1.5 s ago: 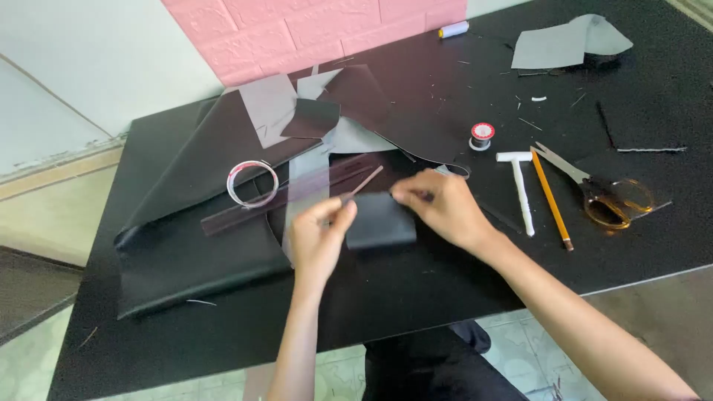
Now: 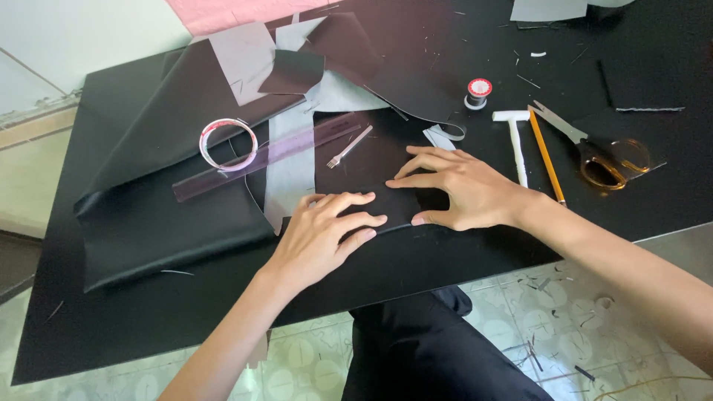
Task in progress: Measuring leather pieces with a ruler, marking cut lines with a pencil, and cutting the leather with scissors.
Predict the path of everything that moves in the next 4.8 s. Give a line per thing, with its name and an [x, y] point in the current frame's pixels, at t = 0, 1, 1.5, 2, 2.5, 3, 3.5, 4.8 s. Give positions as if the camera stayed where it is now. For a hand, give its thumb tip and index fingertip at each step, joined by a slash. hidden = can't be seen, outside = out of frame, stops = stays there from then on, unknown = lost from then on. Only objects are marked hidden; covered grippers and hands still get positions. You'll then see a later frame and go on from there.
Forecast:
stitched black leather wallet with grey-lined flap: [390, 207] [393, 209] [388, 210] [384, 213] [384, 212] [380, 209] [380, 210] [390, 153]
left hand: [373, 231]/[377, 228] [366, 244]/[368, 238] [367, 246]/[365, 241] [352, 256]/[361, 248] [335, 241]/[356, 243] [330, 242]/[355, 233] [374, 242]/[380, 212] [384, 172]/[385, 166]
right hand: [412, 224]/[397, 190] [423, 229]/[398, 191] [422, 229]/[400, 193] [422, 227]/[400, 192] [426, 225]/[398, 192] [424, 226]/[392, 187] [404, 232]/[395, 193] [422, 141]/[411, 149]

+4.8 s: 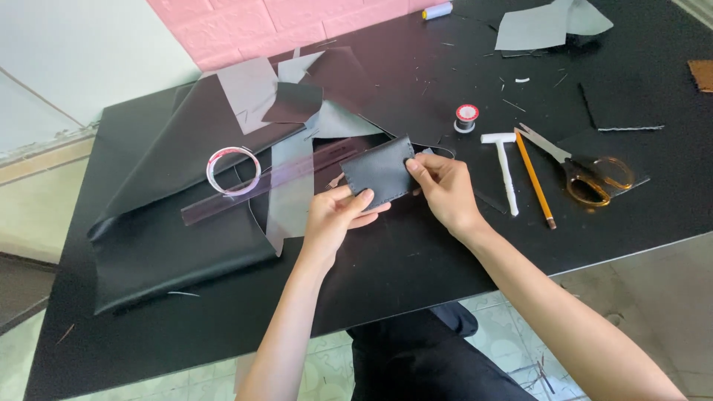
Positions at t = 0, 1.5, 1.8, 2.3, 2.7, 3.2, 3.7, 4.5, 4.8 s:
stitched black leather wallet with grey-lined flap: [380, 174] [370, 186] [373, 187] [376, 187] [352, 187] [365, 189] [378, 207] [381, 208] [378, 201]
left hand: [373, 192]/[376, 186] [369, 192]/[349, 155] [397, 215]/[351, 157] [395, 210]/[357, 157] [303, 188]/[333, 177] [324, 180]/[333, 180] [351, 189]/[346, 174] [400, 248]/[393, 208] [364, 239]/[376, 207]
right hand: [410, 162]/[401, 170] [394, 194]/[383, 182] [397, 194]/[385, 187] [390, 190]/[391, 196] [401, 181]/[399, 186] [413, 188]/[416, 164] [417, 251]/[413, 241] [467, 197]/[476, 169] [492, 166]/[495, 178]

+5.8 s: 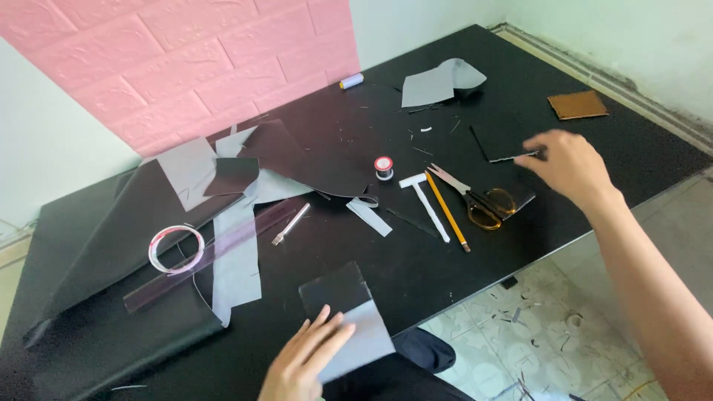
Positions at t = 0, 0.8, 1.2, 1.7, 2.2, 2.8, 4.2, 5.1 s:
stitched black leather wallet with grey-lined flap: [345, 312] [338, 262] [335, 266] [335, 270] [314, 293] [315, 283] [290, 267] [326, 307]
notched black leather panel with thin tail and grey back: [329, 169] [329, 169] [324, 156] [313, 141] [343, 265] [342, 260] [331, 253] [353, 223]
left hand: [337, 364]/[352, 323] [342, 302]/[343, 272] [344, 306]/[343, 274] [345, 308]/[337, 275] [295, 302]/[290, 292] [327, 284]/[307, 265] [298, 295]/[297, 277] [306, 343]/[283, 317]
right hand: [516, 160]/[526, 147] [389, 179]/[385, 166] [358, 164]/[350, 164] [373, 176]/[353, 173] [380, 302]/[364, 277] [362, 297]/[355, 291] [342, 263]/[350, 234] [374, 231]/[374, 221]

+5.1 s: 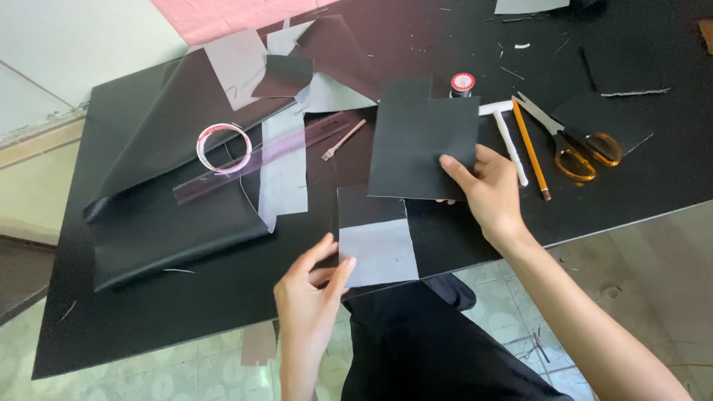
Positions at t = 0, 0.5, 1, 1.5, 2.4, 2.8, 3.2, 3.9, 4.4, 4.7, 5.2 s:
stitched black leather wallet with grey-lined flap: [375, 232] [377, 236] [377, 238] [382, 241] [208, 256] [336, 244] [383, 209] stops
notched black leather panel with thin tail and grey back: [421, 145] [373, 169] [378, 177] [380, 180] [397, 169] [403, 209] [413, 237] stops
left hand: [352, 263]/[329, 234] [345, 221]/[334, 209] [343, 227]/[336, 217] [352, 228]/[331, 214] [186, 271]/[153, 255] [306, 233]/[307, 194] [359, 199]/[375, 173] [387, 200]/[378, 174] stops
right hand: [444, 158]/[442, 148] [394, 178]/[414, 156] [407, 220]/[400, 207] [413, 221]/[408, 216] [444, 115]/[425, 132] [437, 200]/[439, 180] [444, 213]/[441, 196] [438, 202]/[437, 189] [436, 199]/[432, 185] [438, 206]/[434, 188] [439, 205]/[440, 191]

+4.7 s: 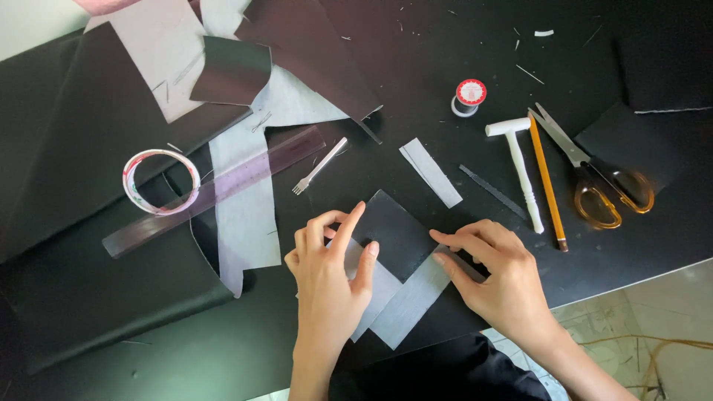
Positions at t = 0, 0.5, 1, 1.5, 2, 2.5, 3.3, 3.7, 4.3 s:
notched black leather panel with thin tail and grey back: [411, 293] [414, 291] [415, 289] [415, 291] [416, 296] [415, 311] stops
yellow-orange pencil: [547, 180] [547, 180] [547, 180] [547, 180] [547, 180] [547, 180] [547, 169] [542, 228] [492, 280]
left hand: [371, 246]/[364, 209] [377, 252]/[362, 218] [377, 246]/[363, 212] [378, 244]/[363, 211] [379, 256]/[403, 235] [401, 269]/[404, 236] [403, 273]/[405, 236] stops
right hand: [438, 258]/[433, 235] [440, 258]/[442, 243] [441, 257]/[444, 240] [441, 259]/[439, 235] [444, 251]/[440, 239] [479, 244]/[471, 226] [546, 160]/[547, 162] [565, 207]/[538, 184] [455, 251]/[424, 249]

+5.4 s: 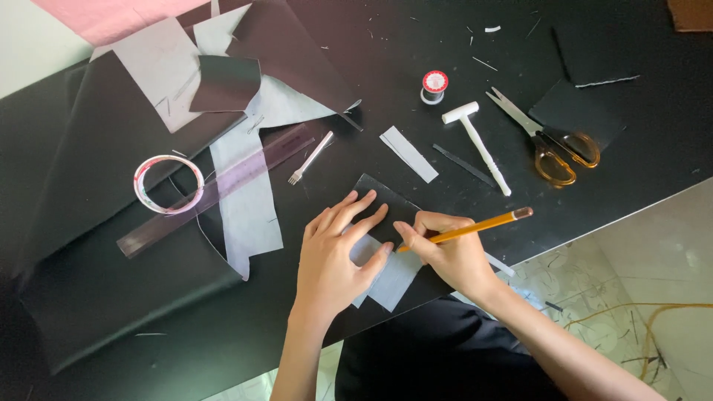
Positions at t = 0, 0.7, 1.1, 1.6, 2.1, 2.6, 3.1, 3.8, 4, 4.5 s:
stitched black leather wallet with grey-lined flap: [368, 236] [367, 236] [365, 235] [366, 236] [325, 251] [331, 261] [334, 290] [397, 303] [391, 269] [385, 302]
yellow-orange pencil: [463, 231] [463, 223] [524, 218] [520, 201] [520, 202] [520, 204] [522, 206] [490, 275] [507, 267] [482, 285]
left hand: [393, 245]/[388, 213] [392, 245]/[387, 212] [392, 247]/[386, 212] [392, 248]/[386, 213] [332, 244]/[311, 221] [326, 262]/[287, 236] [311, 275]/[281, 238] [378, 292]/[360, 258] [371, 283]/[340, 251] [381, 287]/[367, 271]
right hand: [398, 224]/[418, 252] [397, 222]/[415, 249] [452, 188]/[453, 224] [463, 169]/[450, 196] [461, 176]/[455, 197] [460, 180]/[452, 199] [465, 180]/[454, 201] [419, 266]/[417, 258] [437, 247]/[430, 244] [409, 277]/[400, 253]

